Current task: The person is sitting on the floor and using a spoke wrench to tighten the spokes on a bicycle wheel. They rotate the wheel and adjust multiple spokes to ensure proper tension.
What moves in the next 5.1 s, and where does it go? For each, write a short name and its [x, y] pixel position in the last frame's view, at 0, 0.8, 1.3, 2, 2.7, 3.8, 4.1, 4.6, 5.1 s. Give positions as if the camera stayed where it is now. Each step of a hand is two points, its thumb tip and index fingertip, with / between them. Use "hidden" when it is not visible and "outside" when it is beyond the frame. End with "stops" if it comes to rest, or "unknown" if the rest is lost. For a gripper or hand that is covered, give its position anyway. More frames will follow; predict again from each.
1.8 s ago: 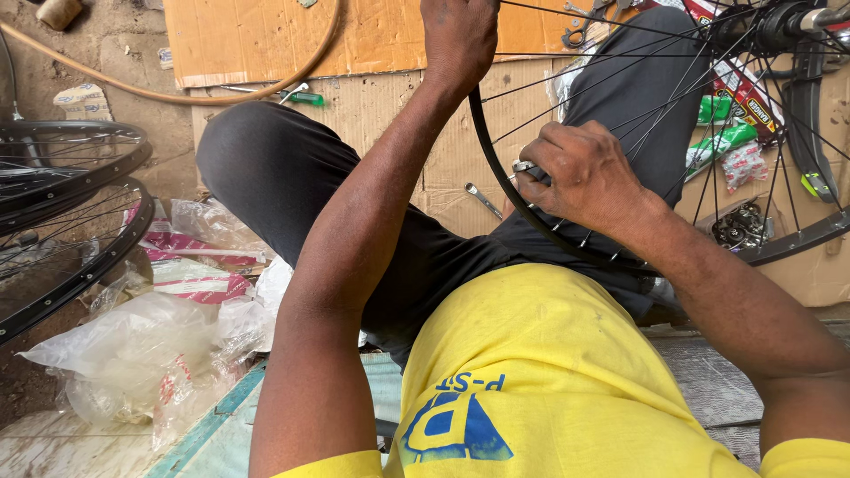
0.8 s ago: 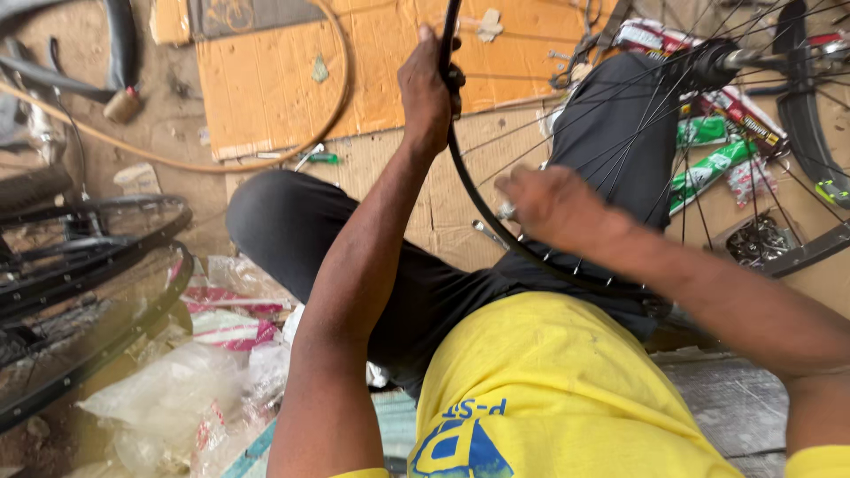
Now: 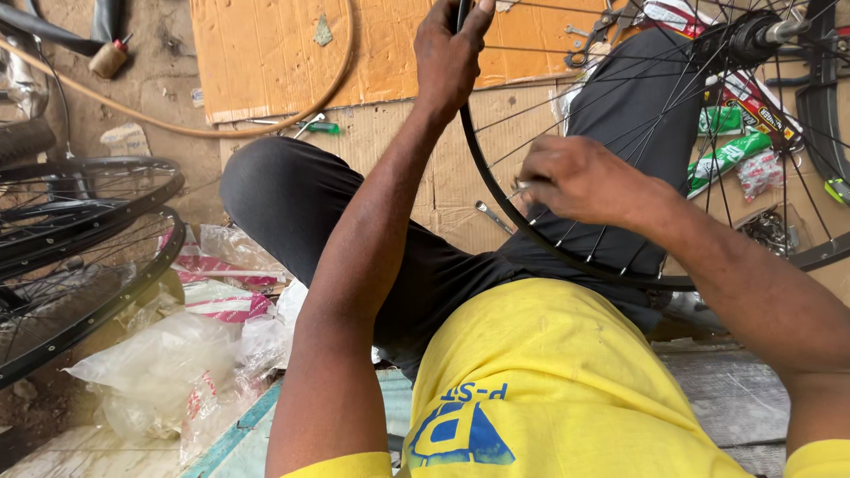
black spoked bicycle wheel: [730, 46] [730, 41] [730, 47] [730, 49] [729, 54] [713, 69] [721, 69] [724, 52] [731, 50]
small round metal spoke wrench: [523, 185] [504, 174] [510, 171] [507, 172] [502, 179] [527, 153] [501, 167] [515, 171] [507, 178]
left hand: [483, 1]/[477, 19] outside/[470, 28] [478, 4]/[471, 27] [473, 8]/[461, 53] [461, 34]/[463, 40] [465, 23]/[453, 52] [477, 32]/[467, 52] [461, 38]/[467, 46] unknown
right hand: [523, 188]/[526, 175] [532, 172]/[511, 158] [508, 181]/[513, 161] [517, 184]/[516, 167] [537, 173]/[528, 170] [542, 158]/[529, 160] [523, 176]/[514, 166] [518, 192]/[510, 164] [531, 183]/[517, 157]

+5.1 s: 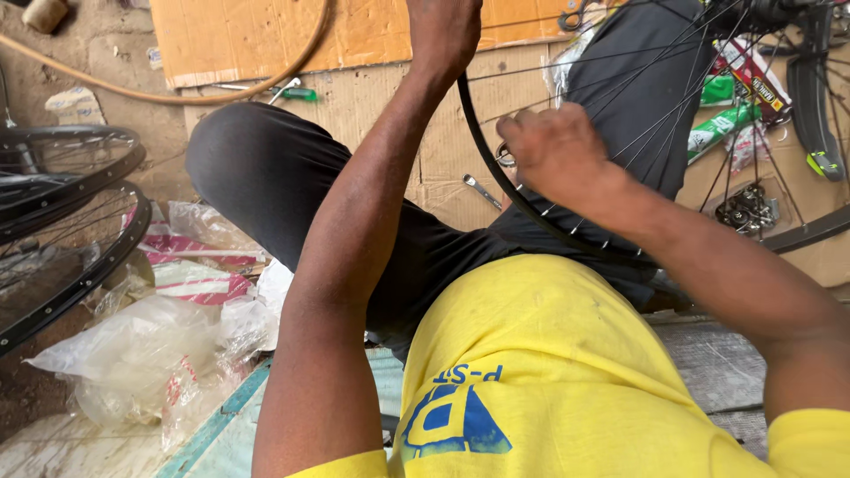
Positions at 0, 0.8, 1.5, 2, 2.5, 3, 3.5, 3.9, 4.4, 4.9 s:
black spoked bicycle wheel: [746, 20] [763, 16] [757, 7] [756, 10] [752, 14] [749, 11] [745, 11] [753, 13] outside outside
small round metal spoke wrench: [506, 155] [519, 154] [511, 150] [507, 154] [506, 155] [515, 159] [499, 144] [508, 152] [480, 187] hidden
right hand: [531, 162]/[517, 133] [526, 165]/[514, 137] [522, 171]/[514, 143] [524, 166]/[523, 142] [524, 144]/[515, 129] [520, 164]/[517, 154] [514, 148]/[509, 138] [525, 155]/[519, 139] [500, 177]/[493, 173] [405, 189]/[382, 151]

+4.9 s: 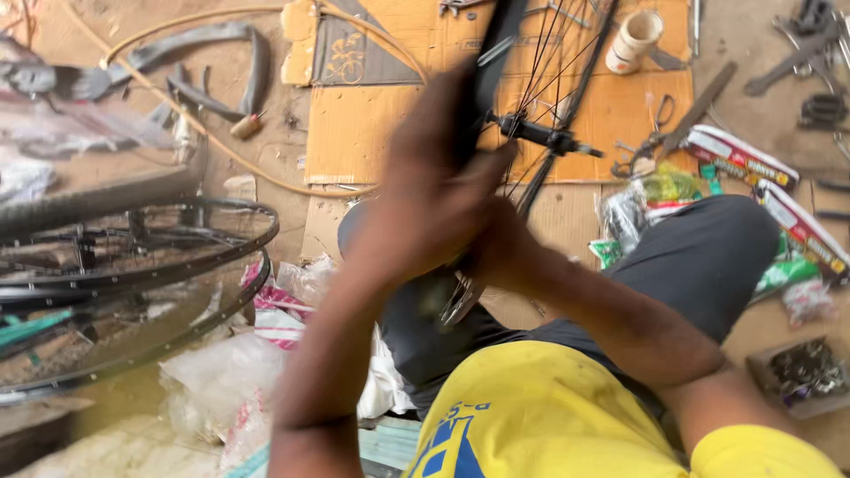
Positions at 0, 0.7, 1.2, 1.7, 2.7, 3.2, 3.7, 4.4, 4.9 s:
black spoked bicycle wheel: [525, 130] [511, 138] [484, 138] [477, 135] [480, 122] [484, 134] [487, 135] [490, 142] [494, 131]
left hand: [502, 151]/[469, 65] [528, 211]/[467, 135] [442, 177]/[441, 138] [515, 194]/[453, 133] [515, 198]/[460, 130] [517, 194]/[456, 130] [515, 194]/[460, 139] [510, 197]/[460, 140] [523, 188]/[473, 125]
right hand: [442, 246]/[434, 216] [499, 194]/[498, 165] [469, 203]/[455, 169] [484, 185]/[490, 168] [487, 184]/[492, 163] [471, 187]/[478, 170] [478, 167]/[492, 158] [491, 185]/[473, 165] [506, 177]/[487, 157]

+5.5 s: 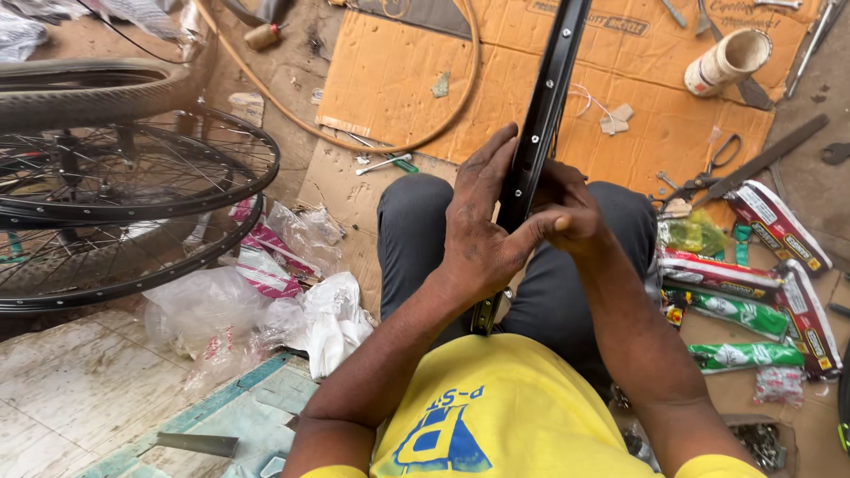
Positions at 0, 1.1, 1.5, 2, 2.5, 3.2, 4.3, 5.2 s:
black spoked bicycle wheel: [535, 153] [530, 166] [530, 173] [540, 171] [535, 165] [532, 171] [526, 171] [518, 177]
left hand: [566, 222]/[516, 140] [559, 232]/[512, 153] [561, 232]/[514, 152] [563, 236]/[518, 154] [560, 233]/[518, 155] [553, 238]/[504, 159] [542, 237]/[497, 165] [551, 244]/[503, 169]
right hand: [554, 213]/[517, 168] [521, 215]/[524, 186] [502, 215]/[516, 185] [511, 218]/[530, 185] [520, 213]/[525, 202] [497, 212]/[507, 188] [530, 215]/[517, 194] [514, 233]/[520, 211]

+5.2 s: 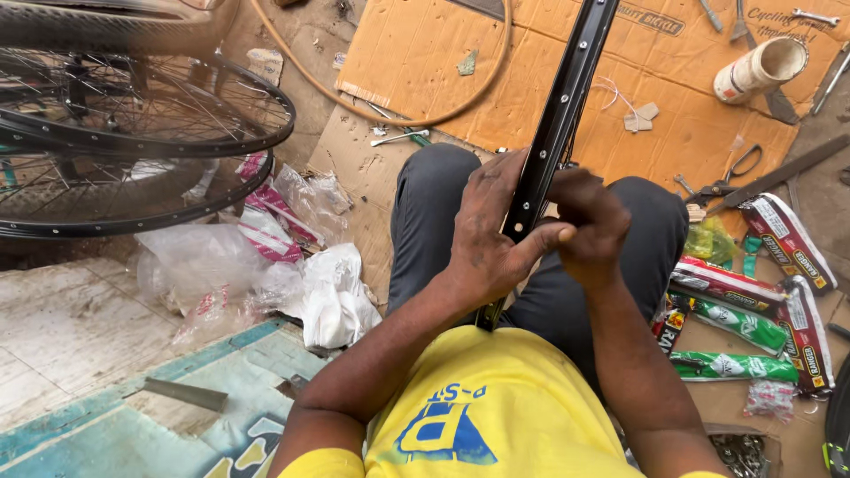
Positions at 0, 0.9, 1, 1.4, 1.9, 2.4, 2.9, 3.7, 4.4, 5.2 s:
left hand: [572, 230]/[530, 147] [574, 234]/[535, 148] [570, 234]/[533, 149] [564, 226]/[528, 148] [573, 242]/[533, 155] [560, 243]/[528, 167] [565, 235]/[522, 156] [566, 223]/[523, 142] [560, 218]/[517, 140] [568, 227]/[527, 144]
right hand: [531, 217]/[540, 196] [530, 230]/[519, 193] [549, 209]/[545, 184] [556, 221]/[552, 208] [541, 222]/[535, 180] [555, 234]/[540, 197] [539, 203]/[535, 174] [525, 213]/[517, 186] [541, 195]/[526, 174] [524, 197]/[523, 164]

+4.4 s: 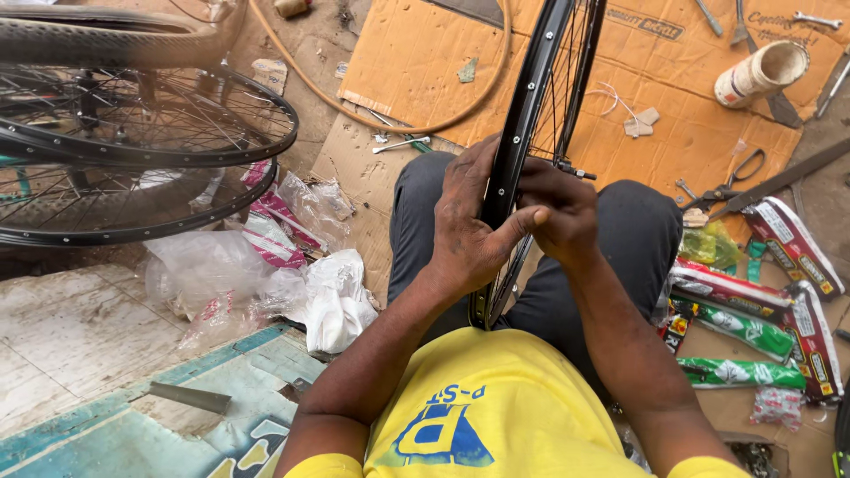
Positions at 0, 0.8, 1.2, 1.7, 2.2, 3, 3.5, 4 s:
small round metal spoke wrench: hidden hidden hidden hidden [538, 175] [529, 187] [523, 195] [532, 173]
left hand: [546, 212]/[502, 136] [553, 220]/[511, 139] [552, 224]/[510, 141] [555, 227]/[515, 147] [539, 235]/[502, 162] [545, 222]/[499, 144] [541, 223]/[500, 147] [533, 231]/[489, 165]
right hand: [530, 191]/[515, 171] [514, 194]/[514, 162] [532, 223]/[528, 195] [528, 215]/[525, 191] [527, 180]/[537, 165] [505, 204]/[513, 171] [520, 201]/[521, 174] [531, 182]/[530, 173]

